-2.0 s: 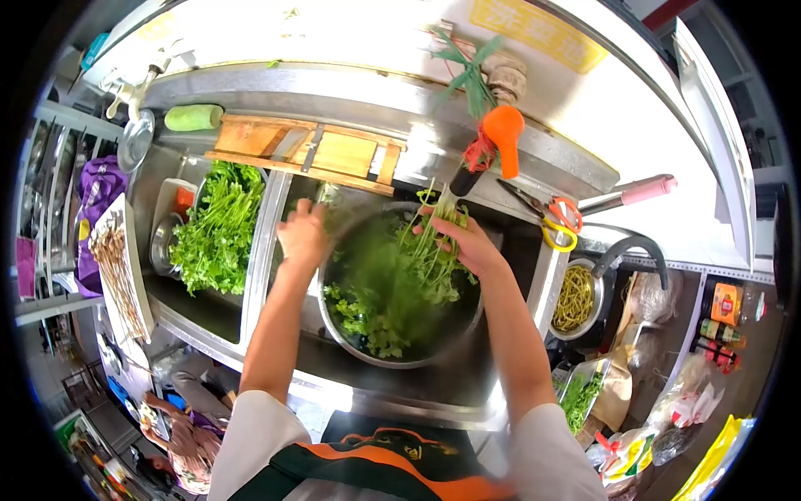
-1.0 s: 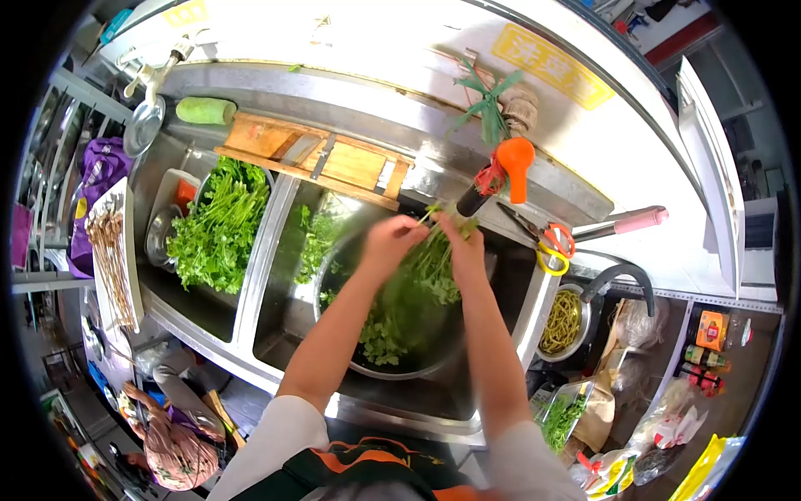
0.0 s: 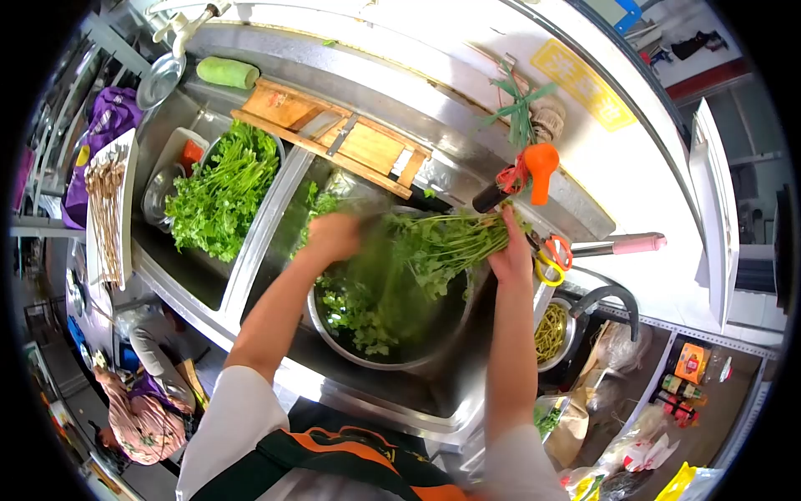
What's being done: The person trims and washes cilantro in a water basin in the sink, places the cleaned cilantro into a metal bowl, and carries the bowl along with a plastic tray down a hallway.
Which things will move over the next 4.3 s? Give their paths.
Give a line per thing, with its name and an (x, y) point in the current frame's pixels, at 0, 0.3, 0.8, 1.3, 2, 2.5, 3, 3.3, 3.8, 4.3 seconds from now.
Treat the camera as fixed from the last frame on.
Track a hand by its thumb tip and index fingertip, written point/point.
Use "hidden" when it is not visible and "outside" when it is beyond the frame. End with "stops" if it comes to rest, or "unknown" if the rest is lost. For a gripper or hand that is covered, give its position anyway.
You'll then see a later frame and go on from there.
bunch of cilantro: (453, 242) (460, 248) (411, 259) (200, 226) (205, 205) hidden hidden hidden hidden hidden
bunch of cilantro: hidden hidden hidden hidden hidden hidden hidden (394, 282) (421, 279) (411, 251)
left hand: (353, 241)/(351, 232) (338, 247)/(344, 225) (327, 246)/(342, 212) (328, 293)/(330, 269) (325, 293)/(324, 267) (342, 302)/(339, 278) (347, 291)/(339, 274) (363, 264)/(370, 241) (341, 247)/(336, 218) (408, 238)/(419, 237)
right hand: (509, 211)/(499, 202) (519, 216)/(510, 207) (424, 233)/(418, 228) (241, 144)/(243, 132) (269, 167)/(279, 164) (455, 194)/(442, 192) (401, 270)/(412, 280) (391, 279)/(393, 273) (418, 277)/(412, 270) (423, 255)/(434, 245)

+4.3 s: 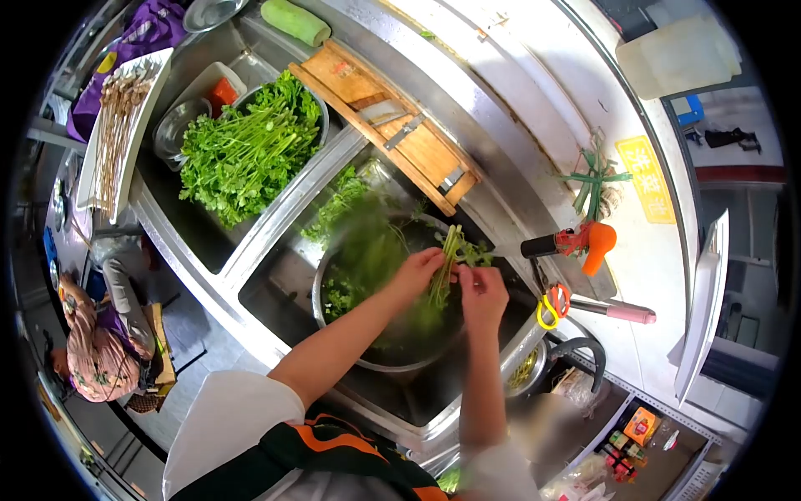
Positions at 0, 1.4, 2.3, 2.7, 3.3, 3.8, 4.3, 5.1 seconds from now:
bunch of cilantro: (443, 269) hidden hidden (466, 255) (460, 266) stops
left hand: (444, 256)/(452, 257) (490, 255)/(485, 254) (494, 253)/(493, 250) (461, 234)/(466, 229) (443, 240)/(441, 232) (476, 255)/(477, 255) (489, 262)/(487, 258) (480, 246)/(475, 239)
right hand: (455, 277)/(468, 270) (506, 253)/(500, 243) (518, 251)/(520, 243) (508, 248)/(502, 237) (500, 253)/(488, 240) (498, 253)/(494, 243) (498, 261)/(492, 259) (503, 265)/(517, 258)

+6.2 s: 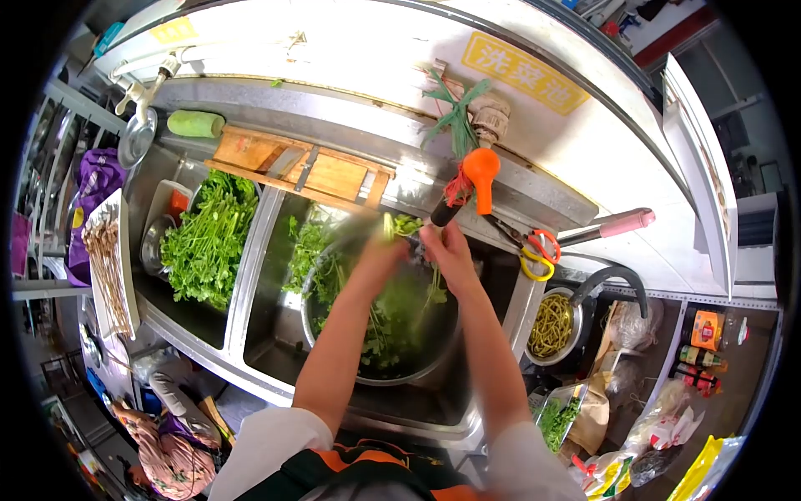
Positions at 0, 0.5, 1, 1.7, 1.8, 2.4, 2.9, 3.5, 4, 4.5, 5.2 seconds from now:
bunch of cilantro: (411, 257) (421, 264) (445, 261) (459, 276) (460, 275) (454, 288) (404, 264) (403, 282) (392, 293) (421, 290) (419, 276)
left hand: (408, 242)/(408, 237) (427, 248)/(433, 245) (418, 248)/(420, 246) (416, 242)/(416, 242) (415, 240)/(414, 240) (399, 249)/(402, 244) (271, 266)/(269, 248) (333, 301)/(325, 282) (373, 290)/(364, 288) (368, 284)/(367, 282) (386, 266)/(377, 260)
right hand: (425, 231)/(423, 228) (450, 218)/(457, 214) (470, 210)/(459, 215) (496, 217)/(479, 218) (496, 221)/(477, 222) (463, 238)/(454, 246) (422, 218)/(412, 234) (446, 234)/(435, 224) (379, 277)/(382, 276) (415, 259)/(412, 263) (434, 245)/(421, 248)

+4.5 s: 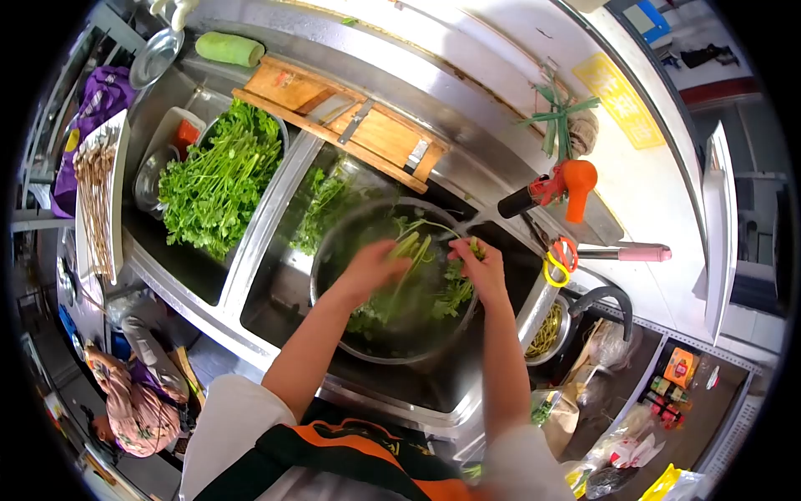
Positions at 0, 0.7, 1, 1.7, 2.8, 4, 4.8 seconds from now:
bunch of cilantro: (459, 276) (470, 263) (479, 254) (483, 250) (470, 246) (475, 233) (492, 239)
left hand: (408, 260)/(405, 258) (438, 245)/(430, 237) (475, 233)/(473, 221) (474, 215)/(469, 217) (437, 174)/(441, 179) (426, 223)/(436, 190) (451, 239)/(477, 207)
right hand: (460, 243)/(453, 246) (492, 235)/(477, 234) (504, 221)/(490, 219) (499, 222)/(495, 224) (500, 213)/(493, 210) (511, 211)/(507, 206) (526, 209)/(523, 200)

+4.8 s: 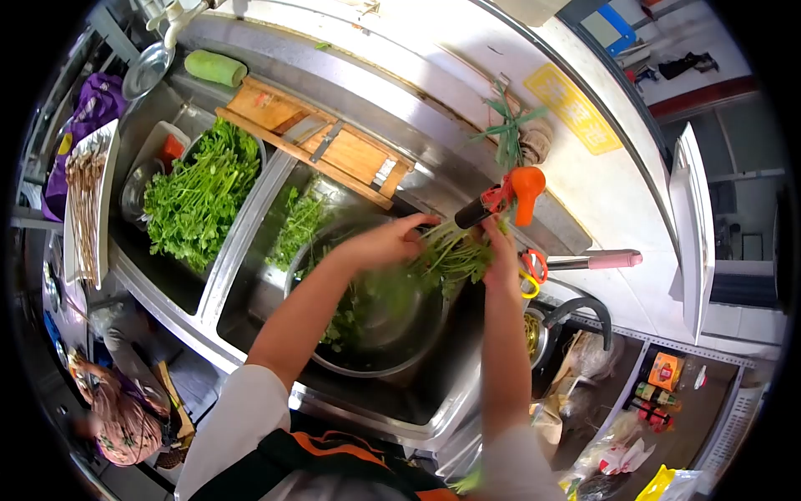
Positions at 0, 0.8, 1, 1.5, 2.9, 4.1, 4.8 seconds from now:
bunch of cilantro: (453, 250) (494, 266) (518, 270) (457, 271) (421, 240) (417, 257) (190, 226)
left hand: (413, 251)/(439, 220) (390, 290)/(398, 271) (346, 302)/(364, 285) (401, 248)/(421, 202) (436, 232)/(439, 214) (441, 248)/(446, 229) (178, 199)/(210, 175)
right hand: (486, 220)/(484, 212) (574, 245)/(564, 248) (594, 255)/(581, 255) (478, 239)/(473, 228) (458, 206)/(445, 197) (448, 220)/(438, 216) (441, 236)/(422, 230)

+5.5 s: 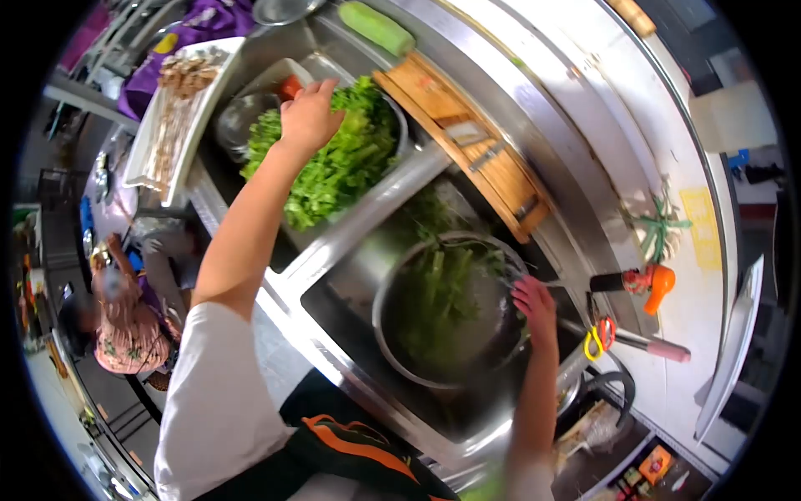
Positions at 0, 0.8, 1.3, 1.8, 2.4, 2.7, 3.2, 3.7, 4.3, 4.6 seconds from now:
small bunch of cilantro: (438, 294) (464, 308) (469, 312) (519, 306) (536, 301) (540, 309) (539, 330) (543, 315) (536, 307) (537, 307)
left hand: (340, 112)/(333, 82) (454, 286)/(452, 279) (436, 289)/(432, 266) (490, 300)/(494, 283) (495, 317)/(501, 304) (503, 318)/(510, 296) (481, 267)/(476, 263) (439, 300)/(450, 270) (499, 325)/(500, 317) (496, 301)/(492, 302)
right hand: (532, 287)/(526, 279) (497, 298)/(488, 287) (505, 310)/(513, 304) (533, 301)/(522, 285) (562, 299)/(557, 281) (564, 305)/(558, 285) (544, 317)/(533, 313) (569, 303)/(556, 281) (564, 299)/(555, 276) (556, 297)/(545, 280)

